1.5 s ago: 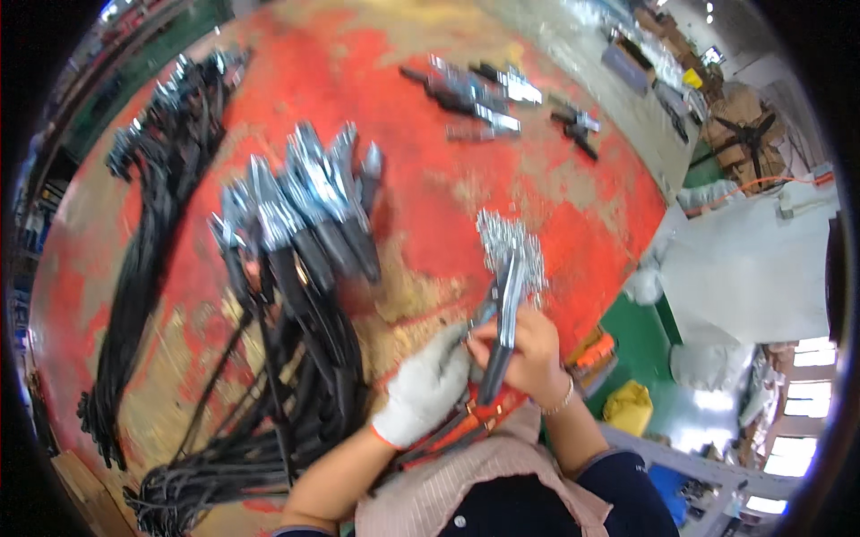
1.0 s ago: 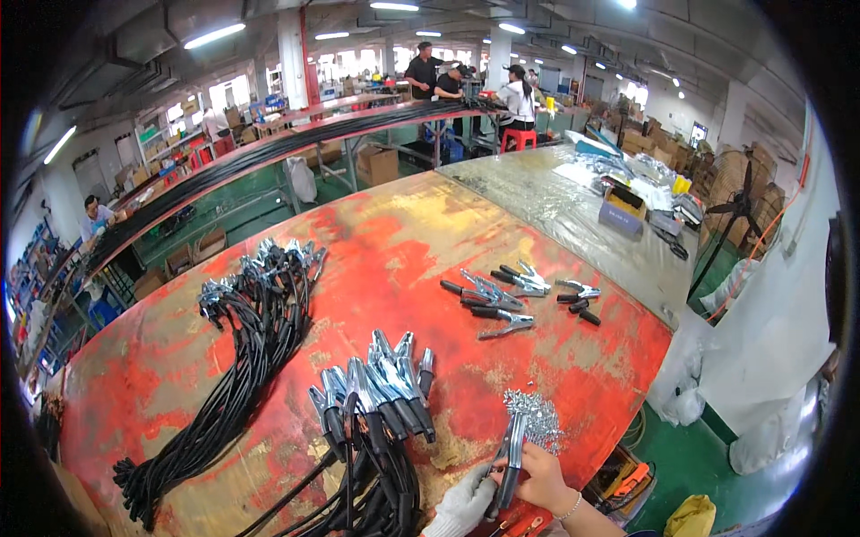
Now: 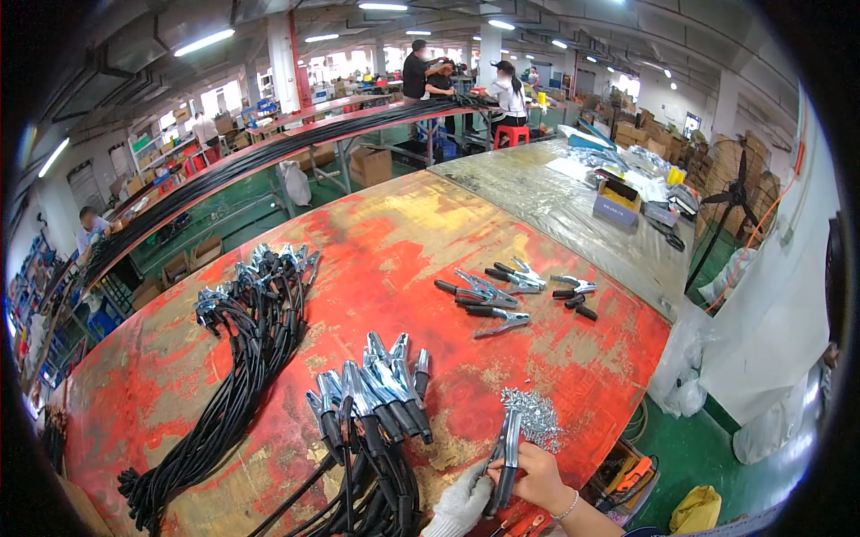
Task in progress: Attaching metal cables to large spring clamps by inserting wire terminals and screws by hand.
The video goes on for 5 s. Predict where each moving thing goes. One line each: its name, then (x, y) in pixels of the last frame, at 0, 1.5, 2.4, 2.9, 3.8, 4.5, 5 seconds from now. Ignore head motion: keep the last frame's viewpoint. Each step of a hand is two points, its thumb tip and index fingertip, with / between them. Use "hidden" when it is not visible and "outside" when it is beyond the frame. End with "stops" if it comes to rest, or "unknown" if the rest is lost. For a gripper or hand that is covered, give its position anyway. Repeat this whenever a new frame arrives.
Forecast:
metal spring clamp with black grip: (507, 454) (508, 449) (380, 394) stops
metal spring clamp with black grip: (574, 286) (574, 286) (574, 286) (574, 286) (562, 286) (611, 301) (586, 417)
black cable with copper terminal: (484, 469) (485, 471) (353, 444) (375, 441) hidden hidden hidden
black cable with copper terminal: hidden outside outside outside hidden (505, 524) (467, 508)
left hand: (483, 481)/(487, 466) (484, 478)/(487, 464) (368, 452)/(339, 431) outside/(313, 527) (357, 495)/(322, 467) outside/(499, 527) (467, 515)/(466, 500)
right hand: (490, 476)/(496, 465) (506, 480)/(496, 467) (566, 327)/(575, 300) (580, 272)/(587, 261) (574, 289)/(567, 282) (616, 316)/(610, 307) (601, 429)/(593, 417)

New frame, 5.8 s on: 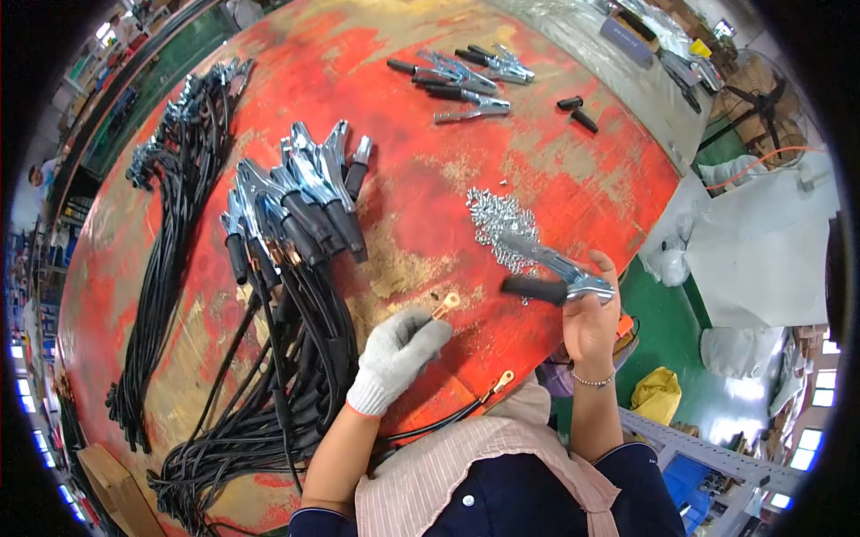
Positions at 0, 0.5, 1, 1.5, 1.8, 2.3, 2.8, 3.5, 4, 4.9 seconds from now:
metal spring clamp with black grip: (562, 277) (529, 316) (532, 325) (498, 292) (502, 292) (517, 307) (447, 273) (467, 276) stops
black cable with copper terminal: (438, 313) (463, 331) (462, 334) (458, 305) (461, 308) (469, 321) hidden hidden hidden hidden
left hand: (441, 325)/(439, 341) (458, 341)/(453, 344) (460, 345)/(452, 343) (454, 319)/(461, 317) (456, 320)/(461, 318) (464, 335)/(471, 324) (436, 306)/(439, 292) (441, 309)/(453, 295) stops
right hand: (599, 295)/(587, 258) (534, 332)/(551, 277) (534, 342)/(551, 287) (514, 187)/(521, 182) (512, 179)/(519, 180) (486, 313)/(480, 310) (541, 306)/(540, 296) (469, 304)/(477, 292) (468, 306)/(478, 293) (453, 308)/(479, 299)

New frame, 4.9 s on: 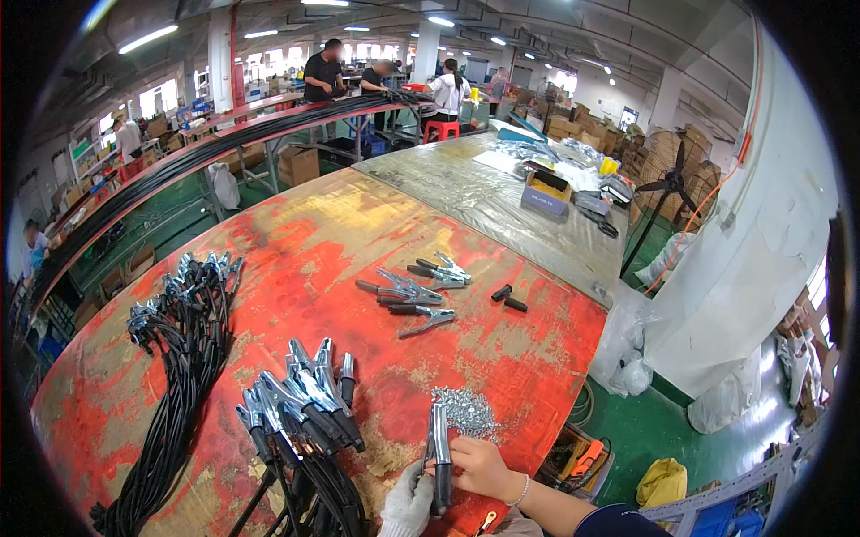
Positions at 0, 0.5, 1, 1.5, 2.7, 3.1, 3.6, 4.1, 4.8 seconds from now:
metal spring clamp with black grip: (439, 450) (439, 449) (439, 448) (439, 446) (281, 415) stops
metal spring clamp with black grip: (429, 315) (429, 315) (429, 315) (429, 315) (446, 314) (528, 424) (511, 469) (498, 489) (481, 479)
black cable with copper terminal: hidden hidden hidden (426, 472) (297, 458) stops
black cable with copper terminal: hidden hidden hidden hidden hidden outside (437, 503) (445, 508) (444, 495)
left hand: (425, 477)/(432, 469) (423, 478)/(425, 465) (423, 479)/(421, 465) (426, 481)/(423, 463) (459, 536)/(452, 529) outside (438, 511)/(437, 510) (449, 512)/(440, 517) (441, 500)/(444, 497)
right hand: (434, 475)/(452, 465) (434, 471)/(443, 463) (441, 477)/(445, 465) (450, 478)/(442, 466) (452, 327)/(447, 314) (539, 429)/(523, 415) (537, 443)/(516, 444) (517, 472)/(503, 464) (439, 399)/(444, 392)

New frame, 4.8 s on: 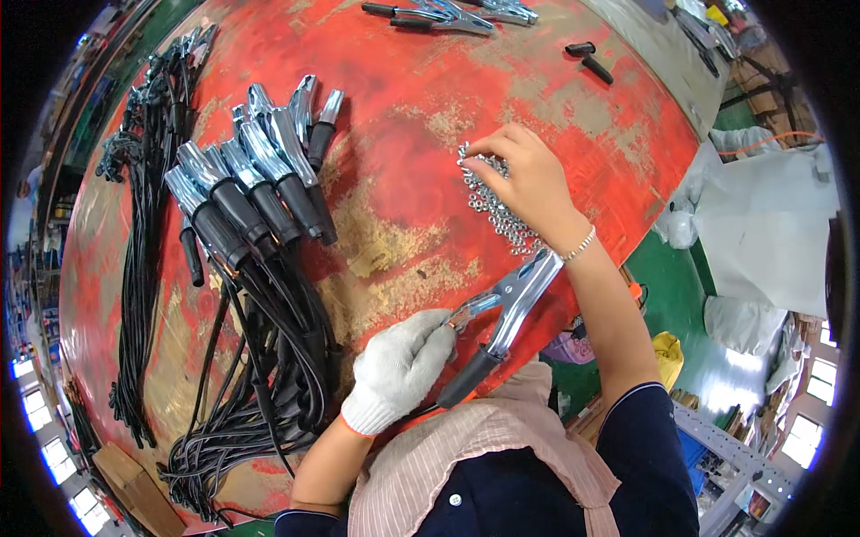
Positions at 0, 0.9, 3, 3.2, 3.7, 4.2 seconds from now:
metal spring clamp with black grip: (508, 311) (522, 328) (427, 253) (433, 254) (437, 252) (428, 261)
black cable with copper terminal: (450, 324) (460, 342) (405, 275) (409, 282) (413, 281) (403, 280)
left hand: (444, 334)/(450, 325) (448, 353)/(458, 341) (411, 294)/(414, 267) (415, 301)/(411, 272) (417, 302)/(415, 272) (403, 308)/(399, 277)
right hand: (470, 166)/(479, 156) (473, 315)/(465, 272) (430, 289)/(436, 279) (417, 296)/(424, 281) (422, 294)/(430, 282) (411, 304)/(416, 283)

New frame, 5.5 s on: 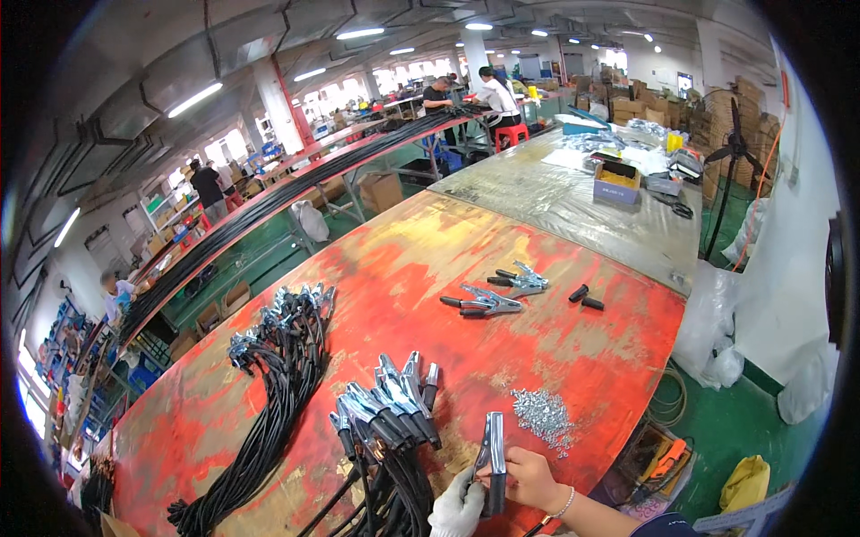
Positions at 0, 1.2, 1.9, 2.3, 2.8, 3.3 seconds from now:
metal spring clamp with black grip: (493, 456) (464, 453) hidden hidden hidden hidden
black cable with copper terminal: (474, 474) (434, 472) hidden hidden hidden hidden
left hand: (482, 486)/(473, 466) (438, 488)/(429, 462) outside outside outside outside
right hand: (485, 482)/(487, 472) (516, 474)/(519, 473) outside/(561, 534) outside outside outside

